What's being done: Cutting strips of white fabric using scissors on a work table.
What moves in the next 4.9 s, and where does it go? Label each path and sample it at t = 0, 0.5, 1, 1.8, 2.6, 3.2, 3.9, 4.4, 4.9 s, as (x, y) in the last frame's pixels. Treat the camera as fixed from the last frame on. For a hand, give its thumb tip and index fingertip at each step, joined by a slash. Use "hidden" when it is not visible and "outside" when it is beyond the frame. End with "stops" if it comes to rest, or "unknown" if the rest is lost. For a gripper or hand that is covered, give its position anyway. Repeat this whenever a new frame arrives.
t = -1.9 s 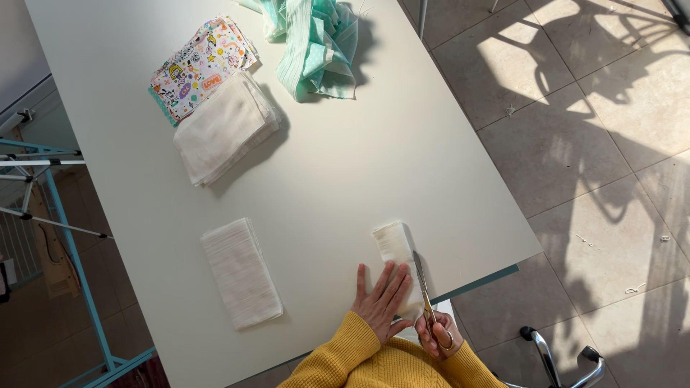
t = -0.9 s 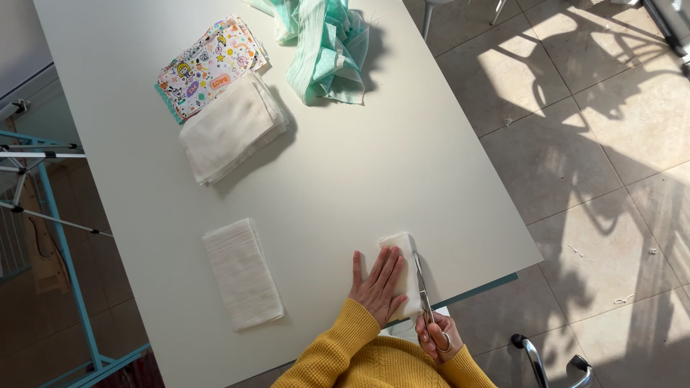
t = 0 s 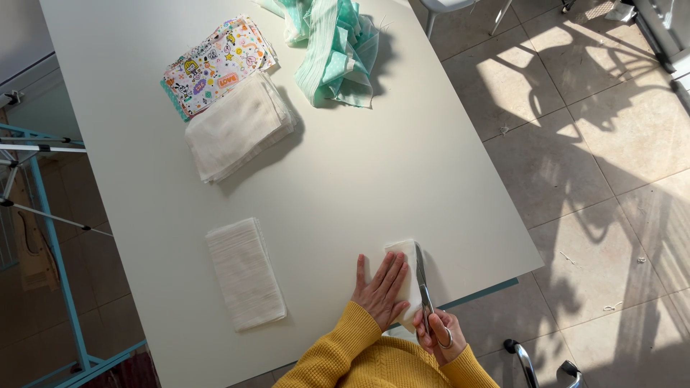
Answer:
metal scissors: (426, 296) (424, 288) (462, 276) (288, 250) (285, 244) stops
white fabric strip: (408, 283) (407, 284) (421, 234) (419, 185) stops
white fabric strip: (246, 274) (246, 274) (246, 274) (246, 274) (246, 274) (246, 274) (238, 281) (218, 286) (357, 252)
left hand: (410, 302)/(403, 261) (409, 302)/(403, 262) (418, 239)/(407, 200) (251, 331)/(246, 329) (260, 317)/(260, 313) (262, 314)/(259, 313) (253, 326)/(249, 326) (220, 322)/(214, 319) (295, 259)/(294, 254)
right hand: (432, 312)/(419, 322) (427, 299)/(418, 310) (464, 302)/(449, 303) (320, 274)/(305, 255) (389, 230)/(404, 192) (303, 325)/(292, 298) (252, 321)/(249, 308) (245, 304)/(230, 293) (394, 260)/(386, 250)

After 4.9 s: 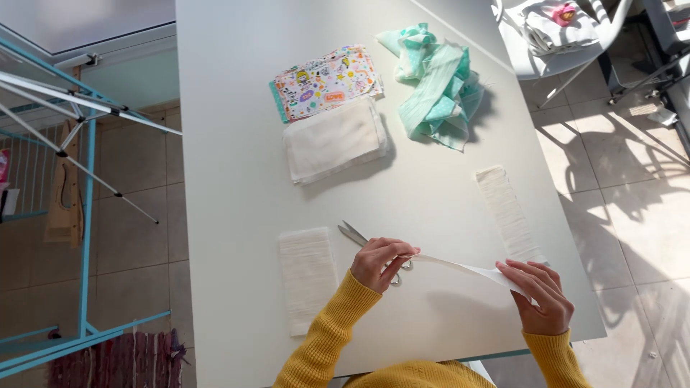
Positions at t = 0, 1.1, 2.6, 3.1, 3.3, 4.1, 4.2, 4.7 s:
metal scissors: (359, 238) (359, 238) (366, 242) (382, 213) (473, 240) (471, 383) outside (461, 379)
white fabric strip: (461, 269) (487, 294) (440, 259) (438, 266) (439, 246) (457, 258) (458, 255) (466, 270)
left hand: (406, 261)/(409, 256) (439, 269)/(431, 269) (415, 333)/(416, 321) (396, 303)/(406, 290) (439, 290)/(448, 275) (446, 260)/(443, 228) (462, 269)/(462, 238) (472, 279)/(469, 245)
right hand: (497, 286)/(495, 274) (533, 311)/(542, 313) (381, 259)/(385, 248) (382, 228)/(392, 228) (458, 251)/(456, 262) outside outside outside

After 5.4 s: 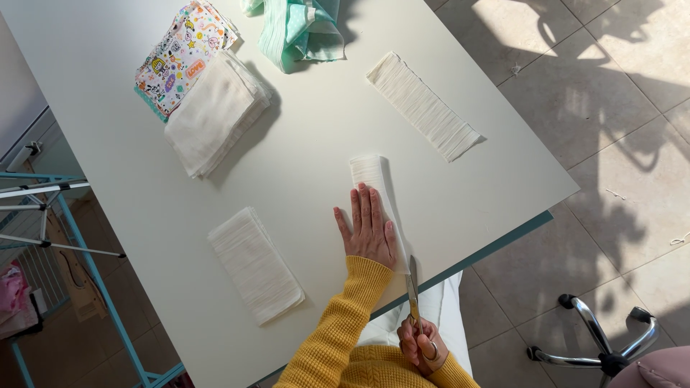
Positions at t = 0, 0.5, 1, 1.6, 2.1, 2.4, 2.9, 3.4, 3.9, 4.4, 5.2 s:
metal scissors: (415, 305) (413, 298) (413, 298) (413, 295) (412, 299) (413, 291) (408, 286) (412, 290) (409, 282) (409, 286) (408, 278)
white fabric strip: (378, 216) (382, 218) (383, 220) (385, 234) (385, 236) (385, 239) (384, 237) (388, 237) (386, 238) (387, 245) (385, 249)
left hand: (387, 222)/(369, 190) (389, 227)/(371, 195) (389, 229)/(372, 197) (394, 246)/(377, 212) (393, 248)/(377, 213) (393, 251)/(377, 215) (391, 251)/(378, 216) (393, 252)/(382, 218) (393, 253)/(382, 220) (383, 240)/(374, 207) (382, 243)/(373, 210)
right hand: (427, 335)/(411, 335) (428, 327)/(406, 328) (423, 326)/(408, 326) (427, 324)/(404, 325) (418, 327)/(405, 327) (423, 317)/(403, 318) (416, 314)/(403, 317) (423, 314)/(405, 318) (419, 304)/(404, 311) (413, 310)/(405, 316) (410, 300)/(403, 307)

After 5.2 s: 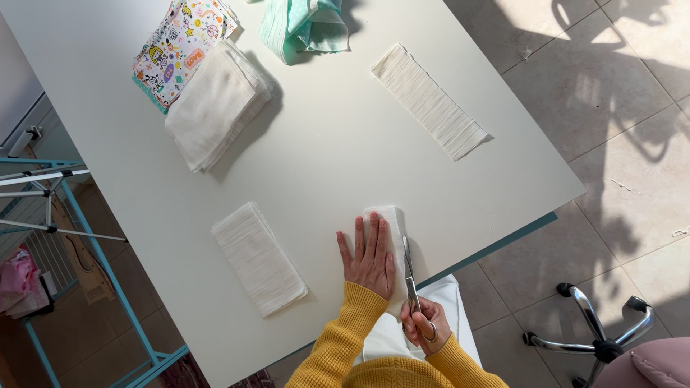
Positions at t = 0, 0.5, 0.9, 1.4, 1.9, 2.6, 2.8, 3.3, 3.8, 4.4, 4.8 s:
metal scissors: (412, 288) (410, 277) (407, 263) (408, 261) (410, 263) (444, 245) (445, 232) (441, 167) (510, 99) (310, 196) (281, 205)
white fabric strip: (390, 261) (388, 261) (386, 259) (386, 261) (387, 256) (378, 242) (387, 241) (397, 161) (420, 103) (424, 109) (424, 109)
left hand: (387, 255)/(378, 221) (385, 255)/(377, 222) (383, 256)/(377, 222) (385, 258)/(377, 224) (385, 259)/(376, 224) (361, 207)/(342, 176) (371, 195)/(361, 175) (384, 116)/(374, 102) (381, 81)/(359, 57) (290, 305)/(283, 302) (280, 299)/(275, 297)
right hand: (414, 311)/(406, 316) (411, 298)/(404, 305) (410, 287)/(400, 294) (411, 281)/(402, 290) (415, 283)/(405, 294) (417, 261)/(425, 263) (417, 244)/(431, 239) (407, 196)/(432, 184) (481, 144)/(506, 127) (322, 217)/(308, 197) (293, 243)/(278, 232)

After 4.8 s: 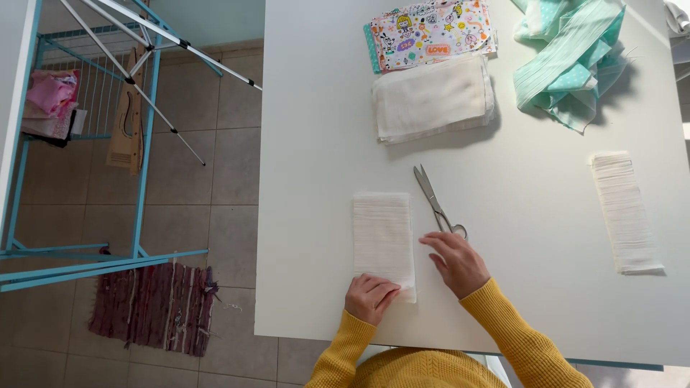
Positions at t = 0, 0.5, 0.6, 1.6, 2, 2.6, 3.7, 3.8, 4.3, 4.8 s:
metal scissors: (437, 208) (437, 208) (437, 208) (437, 208) (437, 208) (437, 208) (683, 299) (682, 354) (532, 372) (492, 385)
white fabric strip: (384, 245) (476, 254) (499, 253) (529, 270) (527, 270) (515, 267) (556, 276) (549, 276) (526, 266) (538, 274)
left hand: (398, 292)/(395, 288) (441, 254)/(444, 239) (461, 251)/(467, 239) (478, 252)/(470, 252) (475, 250)/(466, 252) (475, 252)/(461, 249) (524, 294)/(565, 286) (534, 305)/(576, 300) (560, 285)/(574, 249) (547, 283)/(545, 246)
right hand: (436, 252)/(430, 235) (499, 266)/(498, 258) (534, 271)/(534, 260) (586, 278)/(601, 263) (580, 274)/(597, 260) (519, 233)/(533, 228) (684, 296)/(654, 311) (688, 351)/(653, 358) outside/(528, 375) outside

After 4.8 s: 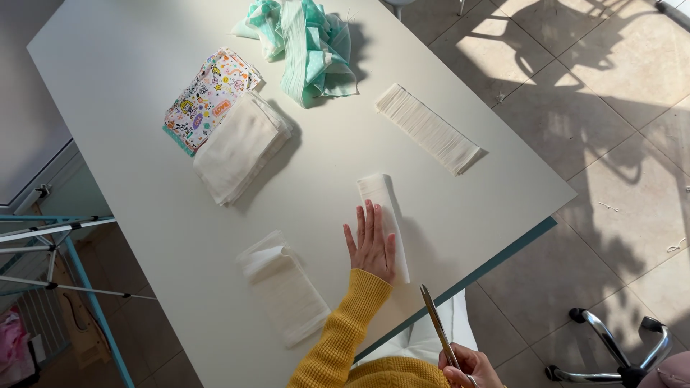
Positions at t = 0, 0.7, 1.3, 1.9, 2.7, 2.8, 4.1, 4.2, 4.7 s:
metal scissors: (443, 337) (418, 307) (399, 295) (417, 321) (412, 318) stops
white fabric strip: (386, 227) (369, 238) (368, 237) (369, 235) (377, 235) (378, 235) (378, 249) (380, 249) (381, 257)
left hand: (384, 232)/(369, 204) (377, 248)/(371, 212) (387, 269)/(367, 208) (390, 269)/(367, 212) (394, 278)/(378, 234) (395, 279)/(378, 234) (397, 294)/(381, 247) (398, 294)/(381, 247) (399, 302)/(383, 255)
right hand: (449, 363)/(446, 363) (400, 331)/(402, 305) (379, 317)/(386, 291) (411, 345)/(408, 331) (429, 342)/(404, 343) (430, 341)/(407, 345) (424, 336)/(404, 343) stops

